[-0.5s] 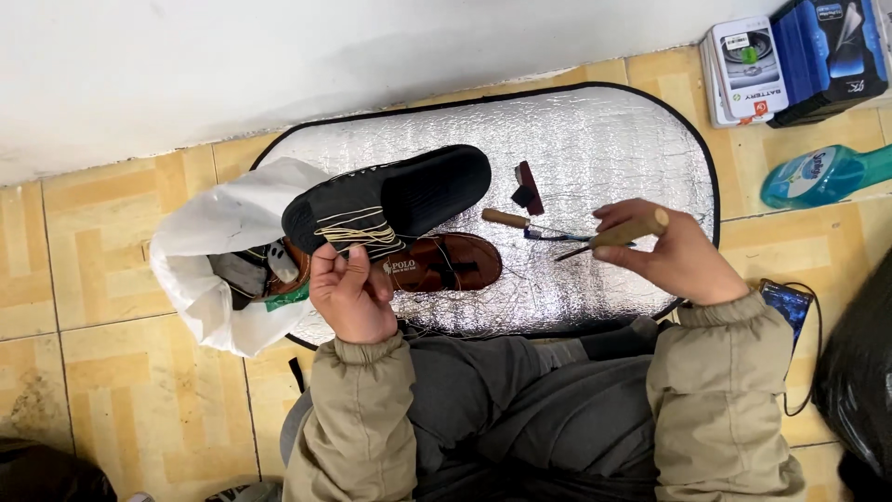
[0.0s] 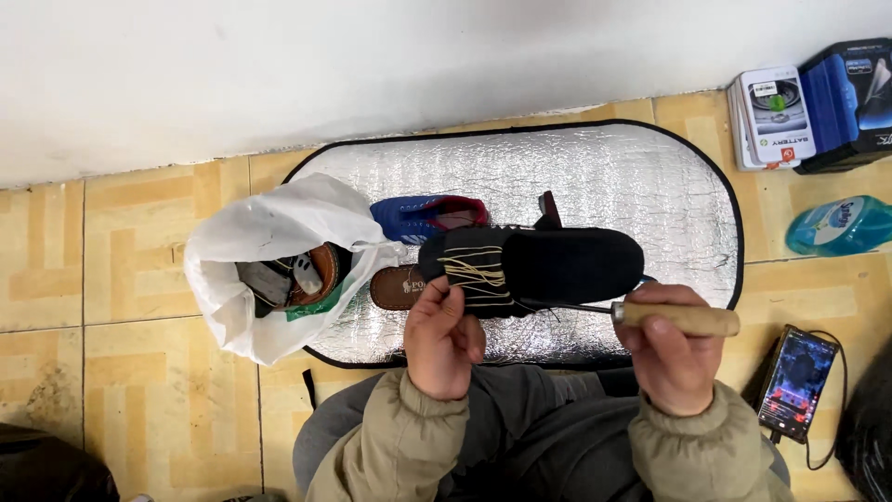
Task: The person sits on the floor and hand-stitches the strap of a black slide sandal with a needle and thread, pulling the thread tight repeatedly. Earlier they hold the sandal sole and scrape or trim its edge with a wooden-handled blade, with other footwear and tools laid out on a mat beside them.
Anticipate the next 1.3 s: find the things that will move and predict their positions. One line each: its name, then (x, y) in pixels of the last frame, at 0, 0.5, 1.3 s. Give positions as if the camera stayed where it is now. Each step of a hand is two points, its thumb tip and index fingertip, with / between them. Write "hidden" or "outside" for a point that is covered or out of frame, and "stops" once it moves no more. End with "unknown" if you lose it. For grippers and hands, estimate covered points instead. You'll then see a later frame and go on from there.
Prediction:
black slide sandal with tan stitching: (530, 269) (572, 308) (576, 306)
wooden-handled stitching awl: (655, 317) (822, 433) (590, 362)
left hand: (451, 293)/(460, 278) (470, 298)/(483, 290) (486, 314)/(504, 272)
right hand: (658, 320)/(652, 300) (800, 434)/(765, 425) (557, 359)/(557, 342)

